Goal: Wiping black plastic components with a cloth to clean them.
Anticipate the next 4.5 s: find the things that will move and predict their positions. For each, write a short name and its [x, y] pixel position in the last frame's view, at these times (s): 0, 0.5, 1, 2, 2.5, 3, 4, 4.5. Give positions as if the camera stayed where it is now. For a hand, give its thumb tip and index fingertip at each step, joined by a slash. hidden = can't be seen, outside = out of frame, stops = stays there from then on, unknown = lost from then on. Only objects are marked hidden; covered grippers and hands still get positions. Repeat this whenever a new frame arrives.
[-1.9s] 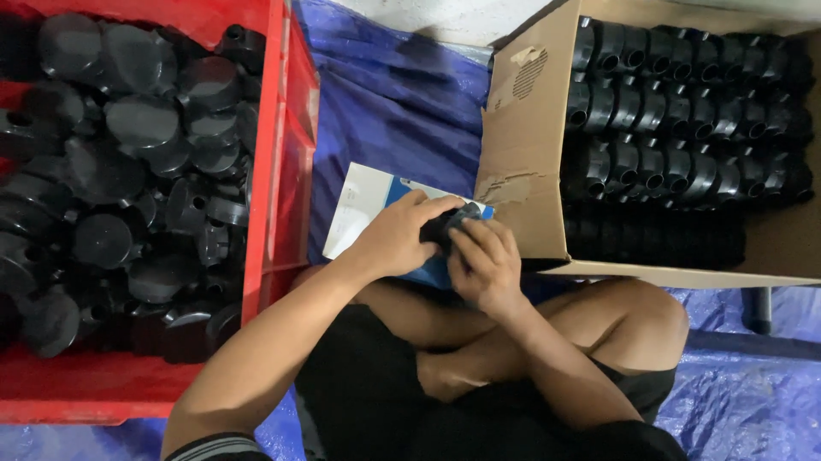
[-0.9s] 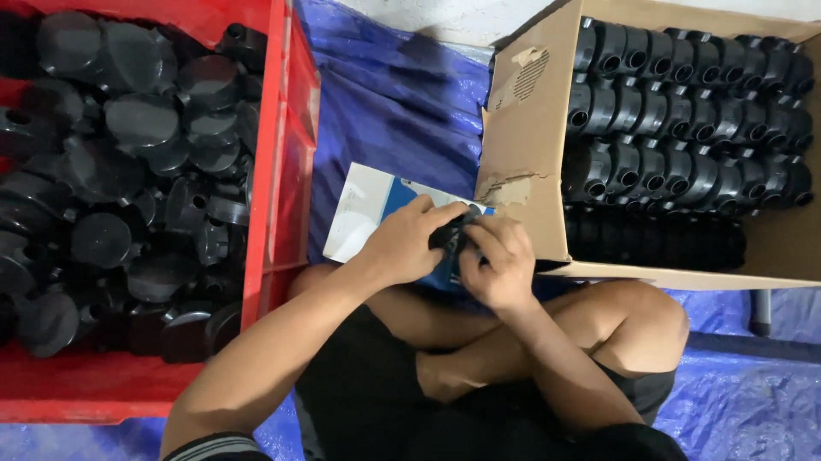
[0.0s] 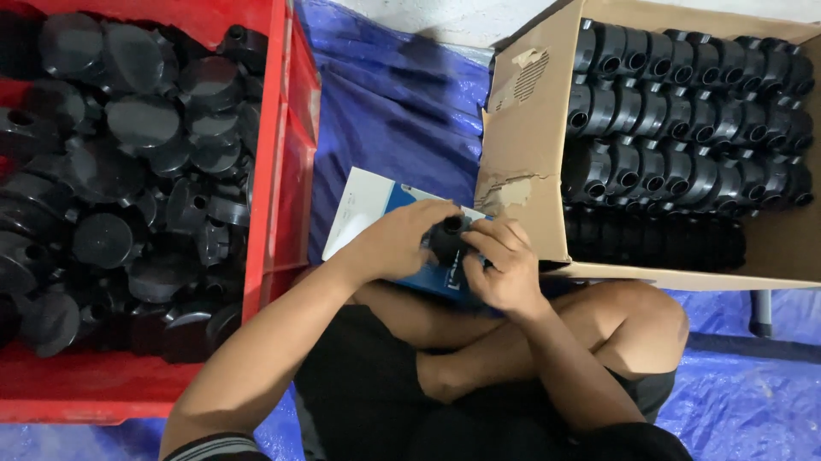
round black plastic component: [448, 239] [450, 241] [458, 238] [452, 233] [442, 223] [435, 223] [439, 241] [441, 240]
small dark gray cloth: [471, 241] [466, 236] [478, 222] [473, 230] [466, 228] [457, 223] [448, 231] [449, 230]
left hand: [441, 258]/[460, 210] [454, 265]/[450, 225] [447, 257]/[461, 220] [448, 253]/[457, 211] [450, 243]/[439, 199] [439, 245]/[443, 195] [428, 272]/[442, 228] [427, 259]/[446, 213]
right hand: [475, 246]/[462, 237] [474, 256]/[461, 243] [484, 245]/[473, 230] [478, 242]/[469, 226] [472, 231]/[467, 212] [463, 234]/[458, 214] [448, 267]/[431, 245] [444, 267]/[427, 249]

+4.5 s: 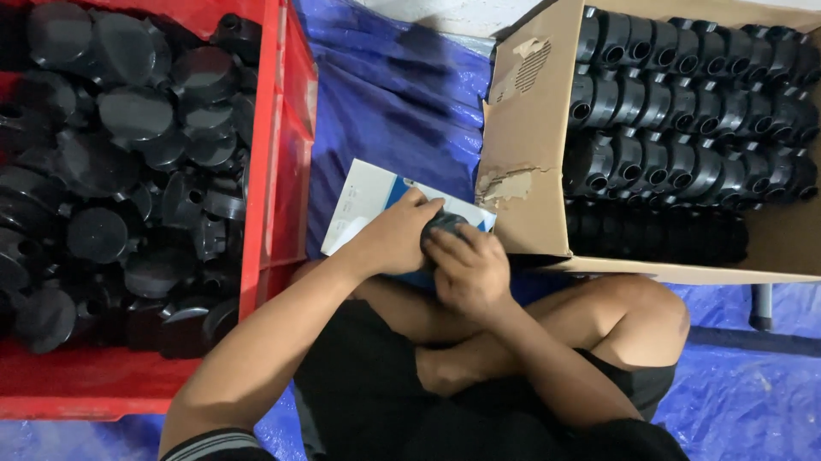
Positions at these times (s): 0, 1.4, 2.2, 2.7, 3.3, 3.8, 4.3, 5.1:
left hand: [425, 254]/[444, 207] [421, 248]/[454, 197] [432, 258]/[449, 208] [432, 263]/[446, 208] [424, 258]/[442, 210] [423, 251]/[447, 201] [429, 262]/[446, 205] [421, 273]/[427, 204]
right hand: [442, 262]/[426, 244] [438, 264]/[423, 238] [468, 242]/[454, 209] [467, 243]/[450, 208] [451, 260]/[430, 233] [445, 269]/[422, 245] [458, 258]/[430, 234] [446, 264]/[431, 241]

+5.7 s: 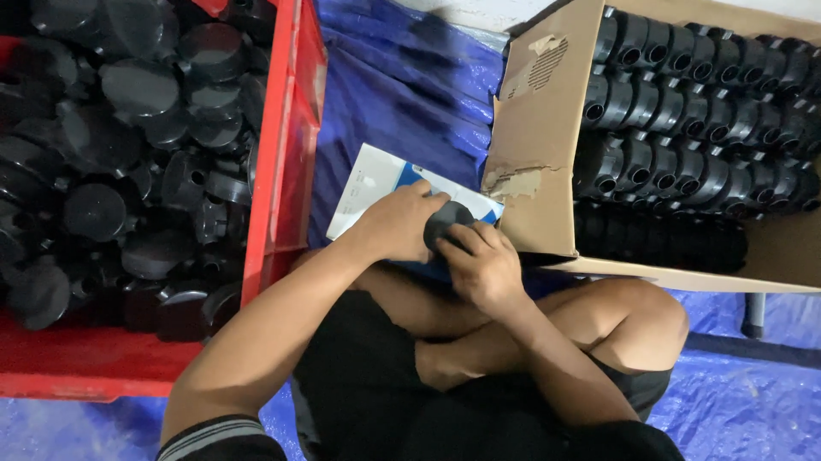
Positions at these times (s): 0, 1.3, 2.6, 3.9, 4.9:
small dark gray cloth: hidden [464, 227] [455, 236] hidden [461, 207]
left hand: [433, 257]/[445, 198] [423, 258]/[435, 196] [426, 273]/[438, 215] [429, 246]/[457, 201] [416, 235]/[453, 193]
right hand: [448, 253]/[440, 246] [458, 252]/[453, 256] [462, 224]/[455, 218] [470, 228]/[463, 204] [462, 236]/[458, 210]

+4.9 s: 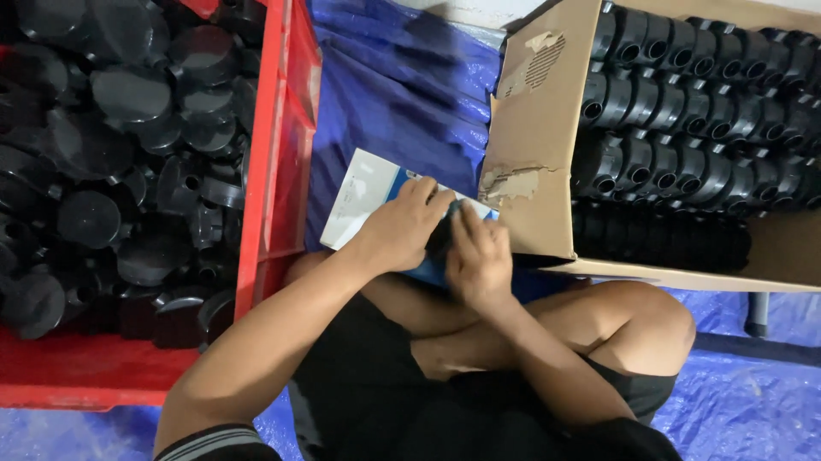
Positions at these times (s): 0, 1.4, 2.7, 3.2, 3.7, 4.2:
small dark gray cloth: [457, 210] [448, 241] [451, 238] [453, 240] [459, 228] [465, 215]
right hand: [458, 240]/[453, 213] [436, 255]/[428, 235] [446, 245]/[433, 228] [446, 246]/[436, 227] [456, 236]/[454, 218] [467, 221]/[468, 203]

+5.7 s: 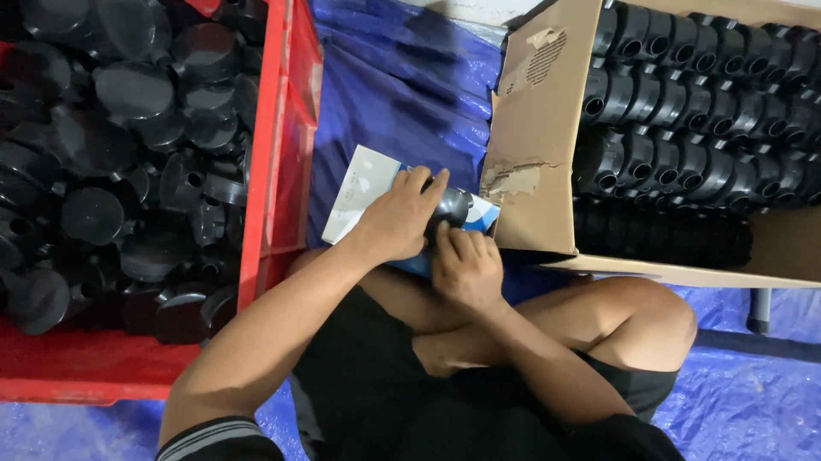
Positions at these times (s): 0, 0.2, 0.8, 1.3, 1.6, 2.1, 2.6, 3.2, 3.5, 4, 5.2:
small dark gray cloth: hidden hidden [469, 204] [484, 217] [454, 230] [457, 218] [460, 206] [460, 228] [473, 224] [479, 214] [458, 219]
left hand: [417, 238]/[442, 177] [423, 229]/[449, 171] [424, 231]/[452, 180] [428, 235]/[459, 184] [423, 230]/[452, 182] [421, 231]/[443, 175] [429, 240]/[454, 190] [423, 233]/[463, 185] [423, 229]/[461, 186] [429, 234]/[466, 186] [420, 227]/[459, 182]
right hand: [446, 248]/[439, 225] [448, 243]/[434, 223] [468, 227]/[456, 204] [476, 218]/[465, 195] [449, 243]/[433, 222] [450, 246]/[437, 223] [467, 223]/[465, 203] [441, 243]/[444, 217] [469, 226]/[473, 197] [474, 213]/[478, 190] [438, 232]/[440, 215]

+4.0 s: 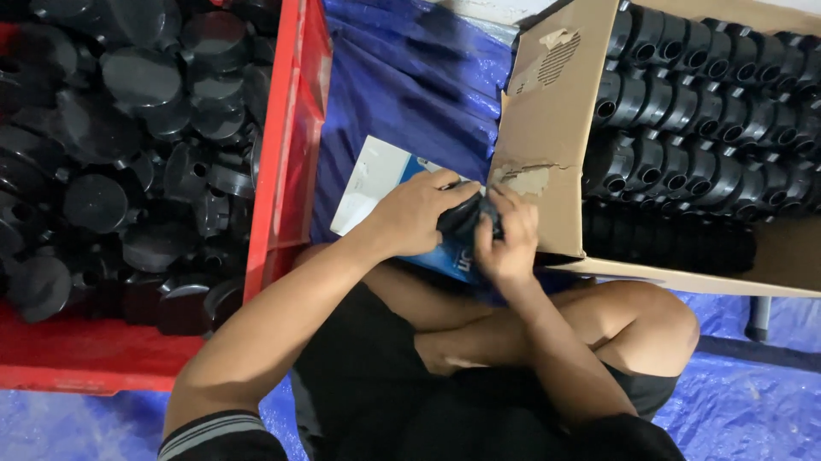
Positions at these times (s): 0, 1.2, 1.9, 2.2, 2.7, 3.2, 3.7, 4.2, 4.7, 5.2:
round black plastic component: [458, 219] [457, 213] [458, 215] [457, 216] [468, 215] [466, 233] [457, 229] [457, 232] [454, 225] [455, 226]
small dark gray cloth: [489, 214] [467, 218] [482, 221] [488, 217] [497, 211] [482, 246] [481, 255] [470, 242] [462, 244] [471, 240]
left hand: [437, 233]/[476, 186] [428, 226]/[469, 181] [439, 231]/[476, 181] [434, 229]/[478, 181] [438, 218]/[488, 193] [434, 224]/[488, 193] [450, 259]/[468, 199] [442, 263]/[462, 197] [430, 248]/[453, 197] [437, 256]/[452, 199]
right hand: [484, 213]/[489, 190] [447, 231]/[450, 213] [481, 218]/[482, 199] [467, 225]/[456, 207] [497, 205]/[492, 191] [464, 245]/[470, 220] [481, 224]/[477, 210] [457, 241]/[457, 215] [454, 242]/[450, 225] [464, 237]/[459, 218]

